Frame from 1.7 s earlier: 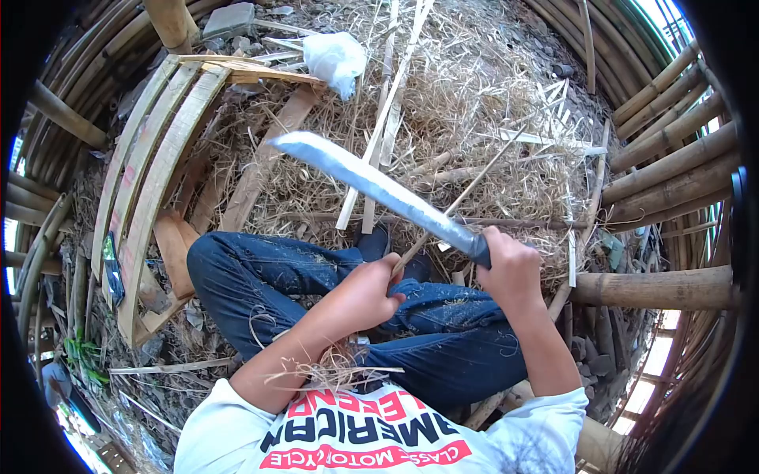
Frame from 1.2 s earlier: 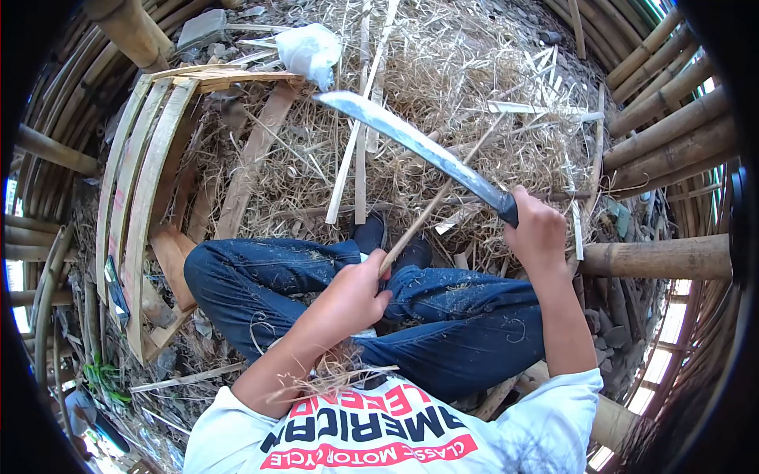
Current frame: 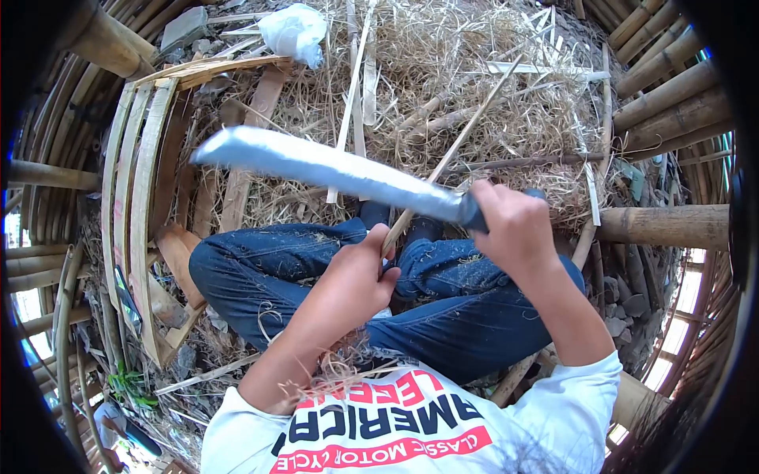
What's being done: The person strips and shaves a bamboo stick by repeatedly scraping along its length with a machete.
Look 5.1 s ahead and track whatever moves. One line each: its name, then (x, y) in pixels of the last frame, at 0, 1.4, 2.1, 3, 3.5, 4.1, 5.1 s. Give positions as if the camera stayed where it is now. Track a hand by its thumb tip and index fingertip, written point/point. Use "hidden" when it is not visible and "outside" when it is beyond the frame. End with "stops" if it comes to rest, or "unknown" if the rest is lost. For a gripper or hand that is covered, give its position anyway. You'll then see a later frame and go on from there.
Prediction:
machete with black handle: (374, 181) (430, 129) (431, 127) (533, 113) (454, 73) (394, 180) (415, 130)
thin bamboo stick: (446, 162) (428, 160) (429, 161) (403, 167) (449, 136) (461, 129) (441, 161)
left hand: (391, 268)/(382, 253) (387, 280)/(381, 248) (384, 281)/(376, 257) (364, 291)/(350, 274) (411, 264)/(395, 246) (425, 256)/(415, 229) (405, 276)/(401, 254)
right hand: (477, 222)/(477, 195) (512, 175)/(516, 155) (520, 169)/(522, 146) (569, 171)/(571, 160) (503, 165)/(522, 156) (475, 209)/(485, 193) (499, 178)/(507, 172)

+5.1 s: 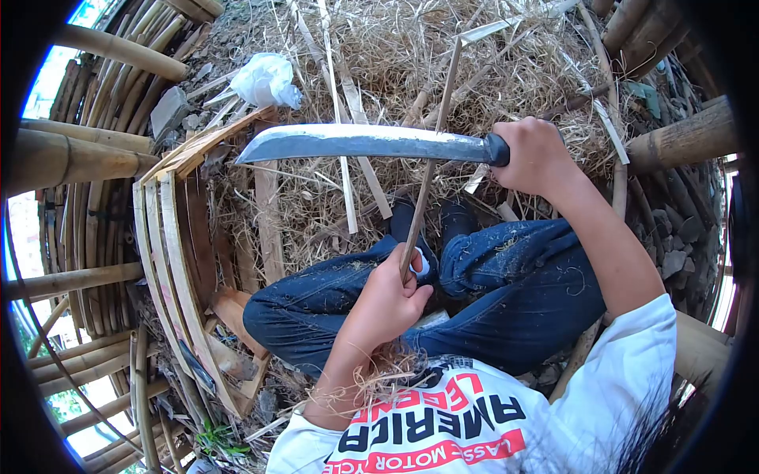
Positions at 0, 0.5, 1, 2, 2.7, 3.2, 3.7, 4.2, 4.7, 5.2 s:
machete with black handle: (397, 142) (401, 135) (400, 139) (514, 76) (412, 134) (545, 81) (528, 61) (385, 170) (408, 152) (450, 102)
thin bamboo stick: (431, 166) (430, 176) (428, 172) (424, 164) (441, 166) (447, 160) (436, 116) (424, 120) (441, 136) (448, 165)
right hand: (499, 159)/(505, 150) (501, 154)/(508, 145) (504, 159)/(505, 142) (523, 122)/(541, 132) (504, 156)/(512, 146) (551, 121)/(560, 131) (526, 104)/(539, 126) (453, 205)/(481, 179) (495, 175)/(501, 163) (517, 148)/(521, 138)

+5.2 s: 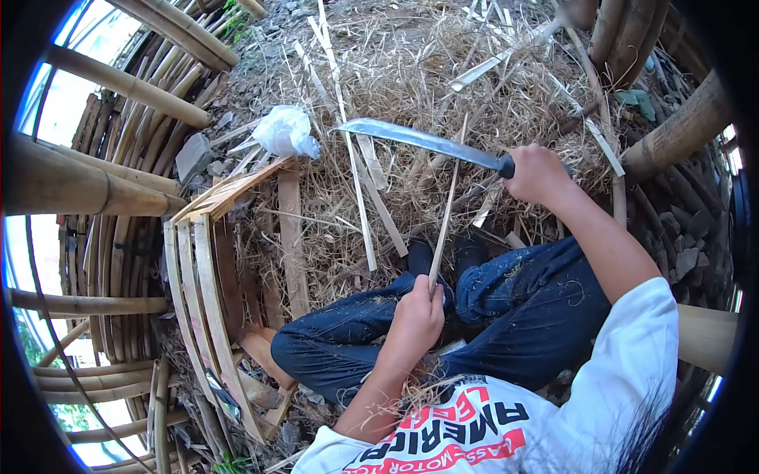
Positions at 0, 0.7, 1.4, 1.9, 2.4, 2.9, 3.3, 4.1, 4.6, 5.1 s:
machete with black handle: (448, 147) (456, 131) (423, 179) (396, 222) (441, 144) (386, 170) (395, 198) (408, 191) (416, 182) (406, 182)
thin bamboo stick: (449, 204) (431, 212) (426, 199) (420, 197) (425, 189) (405, 167) (417, 163) (427, 158) (422, 160) (409, 162)
left hand: (439, 284)/(429, 291) (427, 283)/(417, 292) (427, 276)/(421, 284) (420, 278)/(417, 282) (425, 283)/(419, 287) (430, 273)/(414, 276) (440, 265)/(419, 262) (447, 266)/(426, 250) (442, 271)/(422, 264) (436, 270)/(416, 268)
right hand: (510, 181)/(513, 171) (517, 175)/(520, 169) (503, 194)/(505, 181) (480, 226)/(483, 213) (508, 182)/(512, 175) (469, 207)/(478, 189) (483, 179)/(483, 169) (497, 173)/(494, 161) (501, 169)/(500, 156) (492, 180)/(492, 170)

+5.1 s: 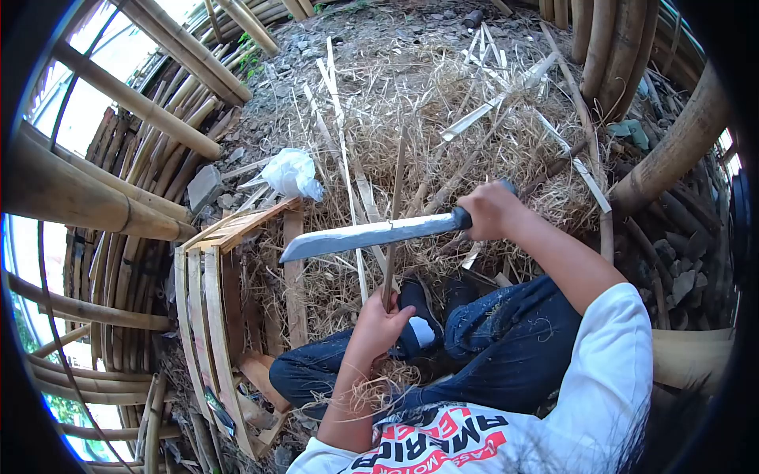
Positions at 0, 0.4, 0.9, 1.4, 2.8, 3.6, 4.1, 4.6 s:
machete with black handle: (394, 230) (396, 232) (401, 187) (375, 263) (365, 211) (389, 232) (395, 235) (404, 230)
thin bamboo stick: (395, 213) (406, 215) (385, 227) (401, 227) (393, 215) (410, 211) stops
left hand: (417, 308)/(399, 306) (421, 311)/(403, 307) (407, 320)/(390, 320) (417, 319)/(400, 317) (393, 296)/(392, 317) (409, 292)/(407, 305) (410, 298)/(407, 310) (408, 301)/(405, 315)
right hand: (471, 228)/(472, 218) (467, 220)/(468, 209) (475, 206)/(473, 199) (454, 248)/(452, 238) (450, 220)/(454, 211) (470, 227)/(464, 214) (471, 223)/(471, 209) (481, 218)/(480, 203)

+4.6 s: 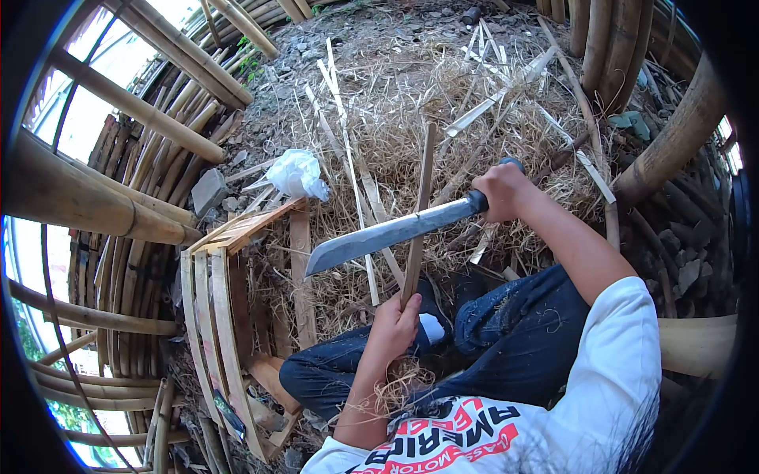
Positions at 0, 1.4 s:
machete with black handle: (413, 225) (407, 209)

